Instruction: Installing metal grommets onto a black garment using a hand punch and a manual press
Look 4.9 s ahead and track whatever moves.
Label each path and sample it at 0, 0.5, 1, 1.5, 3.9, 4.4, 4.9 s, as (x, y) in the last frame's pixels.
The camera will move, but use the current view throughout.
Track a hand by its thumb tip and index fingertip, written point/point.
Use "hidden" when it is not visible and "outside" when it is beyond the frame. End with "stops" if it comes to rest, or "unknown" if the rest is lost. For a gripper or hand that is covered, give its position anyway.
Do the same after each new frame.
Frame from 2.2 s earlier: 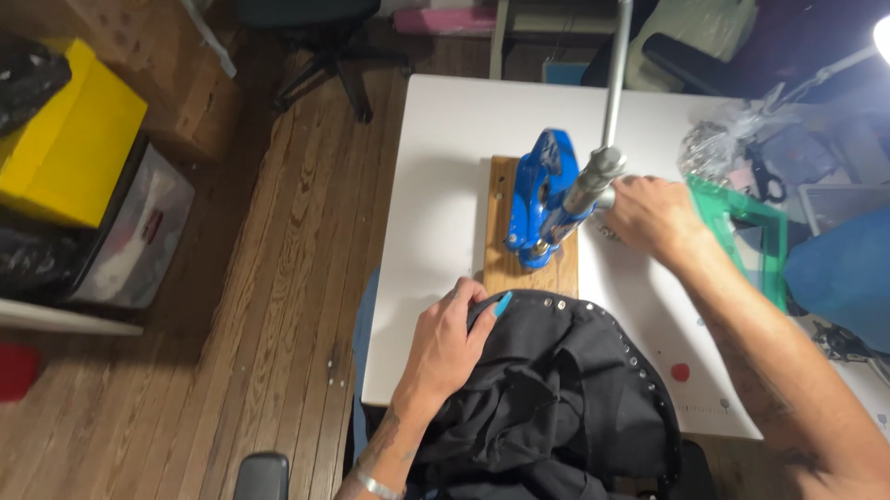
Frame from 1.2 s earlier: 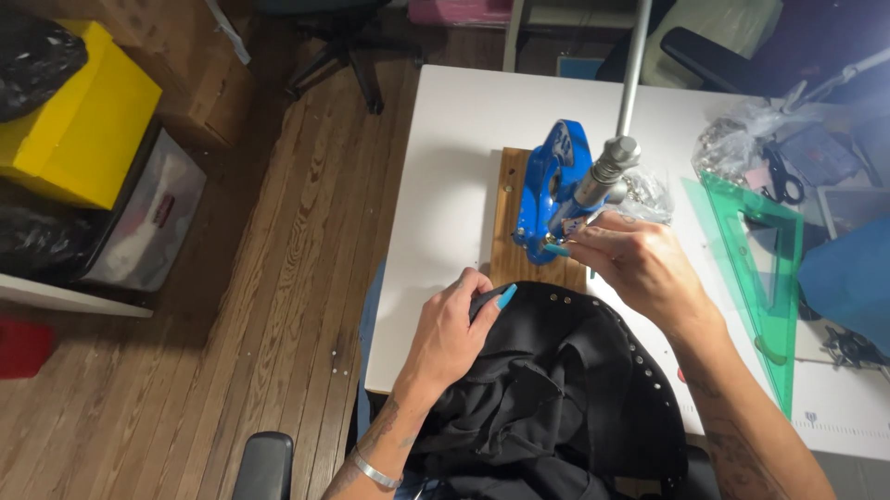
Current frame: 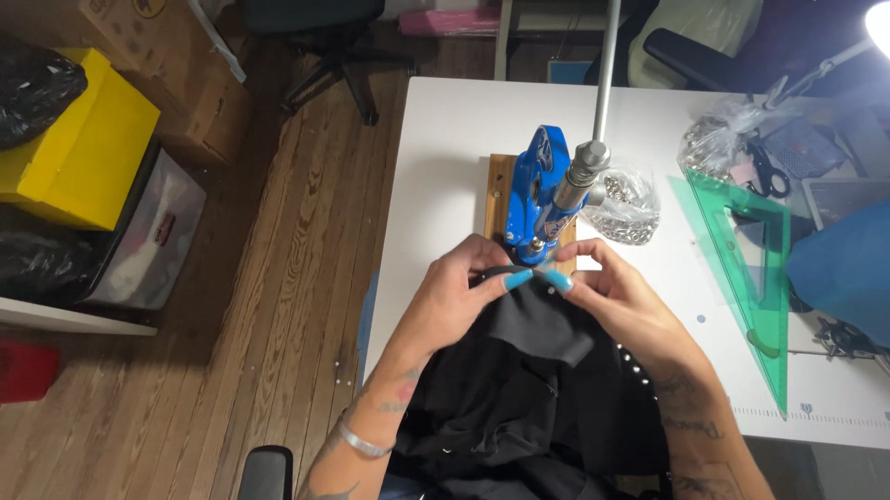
black garment: (531, 382) (524, 366) (521, 363) (525, 362) (526, 361) (530, 363) (516, 356)
metal press lever with blue grip: (608, 67) (608, 67) (608, 67) (608, 67) (668, 227) (607, 53) (604, 72)
left hand: (517, 276)/(507, 260) (507, 229)/(496, 214) (507, 232)/(493, 216) (510, 235)/(497, 211) (530, 246)/(533, 227) (530, 251)/(527, 221) (475, 244)/(469, 260)
right hand: (560, 281)/(561, 258) (552, 226)/(557, 239) (549, 231)/(556, 244) (548, 240)/(556, 246) (757, 284)/(718, 314) (629, 23)/(610, 10) (558, 239)/(563, 271)

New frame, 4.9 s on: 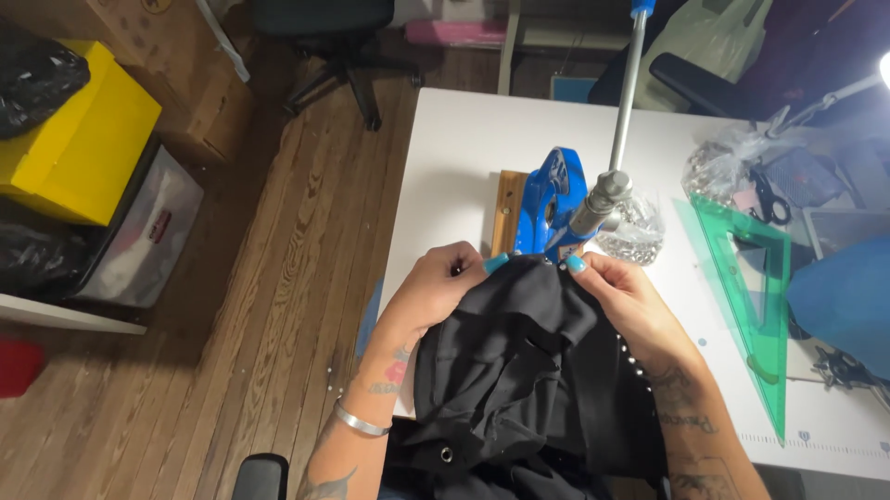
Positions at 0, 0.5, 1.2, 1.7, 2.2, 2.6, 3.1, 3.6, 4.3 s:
black garment: (526, 375) (532, 401) (542, 406) (543, 409) (543, 409) (545, 407) (536, 402) (540, 404) (534, 388)
small metal grommet: hidden hidden hidden hidden (631, 206) (630, 205) (550, 267) hidden hidden
left hand: (487, 260)/(480, 275) (493, 293)/(481, 298) (492, 306)/(480, 305) (485, 309)/(478, 307) (486, 308)/(478, 308) (486, 309)/(479, 307) (487, 308)/(479, 306) (489, 300)/(478, 299) (531, 291)/(526, 273)
right hand: (571, 259)/(575, 291) (586, 299)/(591, 328) (625, 224)/(643, 226) (624, 216)/(639, 213) (637, 210)/(645, 199) (635, 212)/(638, 200) (569, 273)/(568, 261) (555, 269)/(561, 256) (574, 282)/(565, 299)

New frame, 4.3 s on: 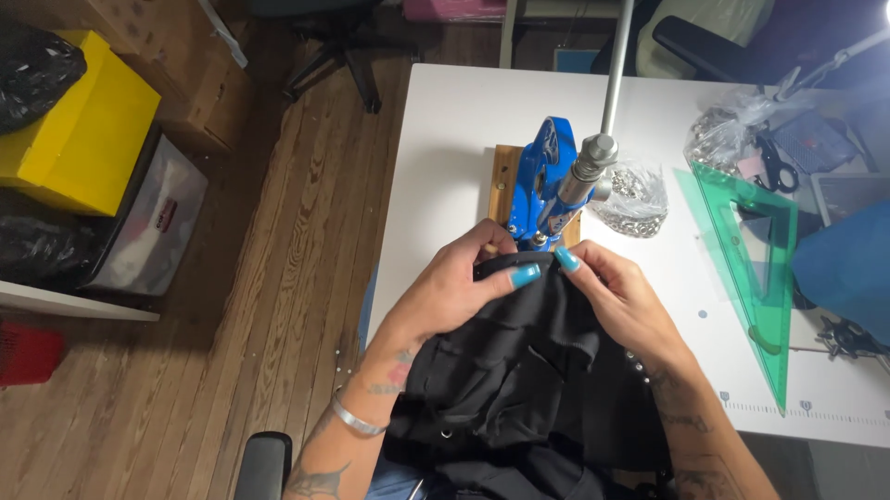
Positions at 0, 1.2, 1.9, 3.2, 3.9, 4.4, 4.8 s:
black garment: (526, 368) (524, 364) (530, 375) (525, 378) (524, 385) (519, 360) (546, 391)
metal press lever with blue grip: (619, 61) (619, 61) (619, 61) (642, 248) (621, 66) stops
left hand: (521, 271)/(517, 253) (506, 236)/(505, 235) (547, 247)/(545, 233) (536, 245)/(535, 229) (515, 251)/(508, 213) (483, 230)/(479, 249) (514, 289)/(505, 291)
right hand: (567, 262)/(558, 280) (560, 232)/(554, 253) (555, 236)/(551, 259) (743, 313)/(701, 324) (612, 187)/(606, 180) (580, 231)/(576, 260) (635, 252)/(642, 260)

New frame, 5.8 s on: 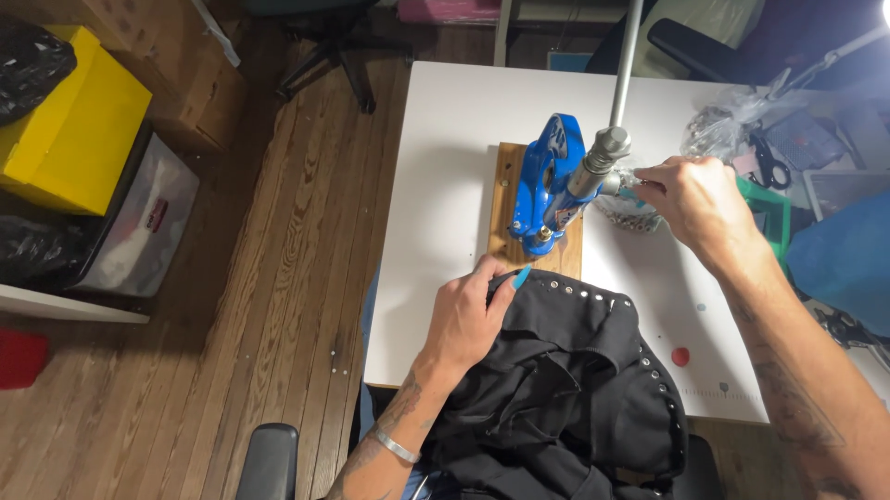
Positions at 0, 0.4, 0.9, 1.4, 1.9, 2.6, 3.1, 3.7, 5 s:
black garment: (553, 383) (555, 380) (549, 381) (548, 382) (549, 375) (538, 351) (537, 352) (535, 359) (525, 355)
metal press lever with blue grip: (627, 56) (627, 56) (627, 56) (627, 56) (627, 56) (627, 56) (627, 56) (627, 56) (690, 136)
small metal grommet: (626, 179) (594, 224) hidden hidden hidden hidden hidden hidden hidden
left hand: (513, 282)/(504, 282) (513, 282)/(504, 284) (517, 279)/(503, 287) (518, 277)/(505, 285) (521, 248)/(530, 253) (507, 222)/(505, 239) (506, 223)/(505, 239) (530, 228)/(518, 191) (541, 239)/(544, 222)
right hand: (639, 187)/(639, 183) (611, 226)/(616, 207) (537, 232)/(545, 214) (542, 250)/(551, 209) (570, 270)/(572, 246) (571, 218)/(570, 240) (571, 223)/(571, 245) (560, 226)/(555, 243) (879, 73)/(846, 131)

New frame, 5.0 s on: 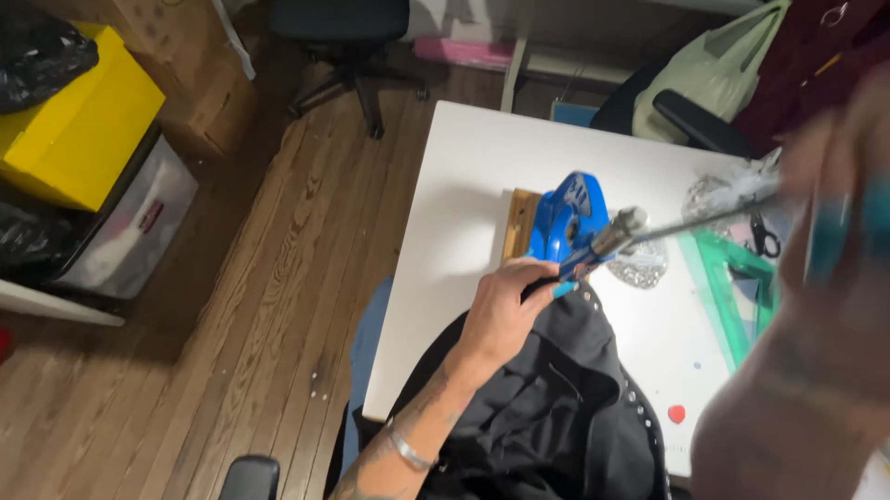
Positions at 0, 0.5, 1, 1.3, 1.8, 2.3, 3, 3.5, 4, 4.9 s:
black garment: (535, 400) (538, 395) (544, 400) (559, 396) (547, 398) (558, 437) stops
metal press lever with blue grip: (723, 212) (697, 318) (665, 189) (653, 138) stops
left hand: (559, 286)/(562, 270) (563, 290)/(565, 271) (556, 295)/(556, 280) (535, 302)/(527, 257) (531, 276)/(529, 301) (518, 334)/(519, 325) (512, 335)/(507, 337) (513, 329)/(503, 346) (527, 332)/(510, 335) (551, 329)/(556, 326)
right hand: outside/(868, 227) (733, 352)/(721, 403) unknown

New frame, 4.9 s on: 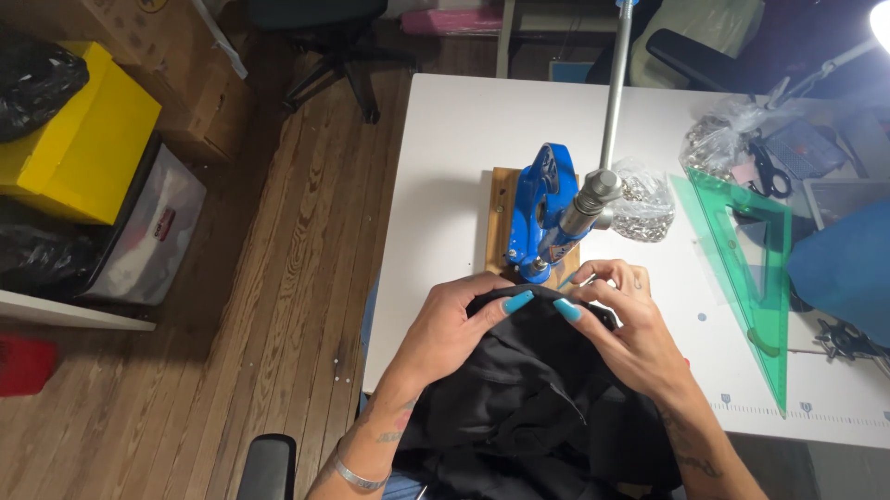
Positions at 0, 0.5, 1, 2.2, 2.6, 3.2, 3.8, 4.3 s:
black garment: (534, 396) (532, 373) (530, 374) (539, 388) (538, 389) (522, 376) (534, 378) (538, 366)
metal press lever with blue grip: (617, 78) (617, 78) (617, 78) (617, 78) (640, 64) (662, 298) (622, 57) (619, 70)
left hand: (519, 294)/(527, 291) (511, 248)/(513, 272) (506, 255)/(506, 277) (543, 273)/(542, 251) (543, 274)/(540, 256) (543, 272)/(541, 256) (539, 281)/(531, 242) (503, 251)/(498, 262)
right hand: (566, 309)/(568, 307) (575, 253)/(574, 273) (565, 258)/(566, 278) (618, 197)/(611, 168) outside (726, 411)/(706, 407) outside (585, 248)/(587, 277)

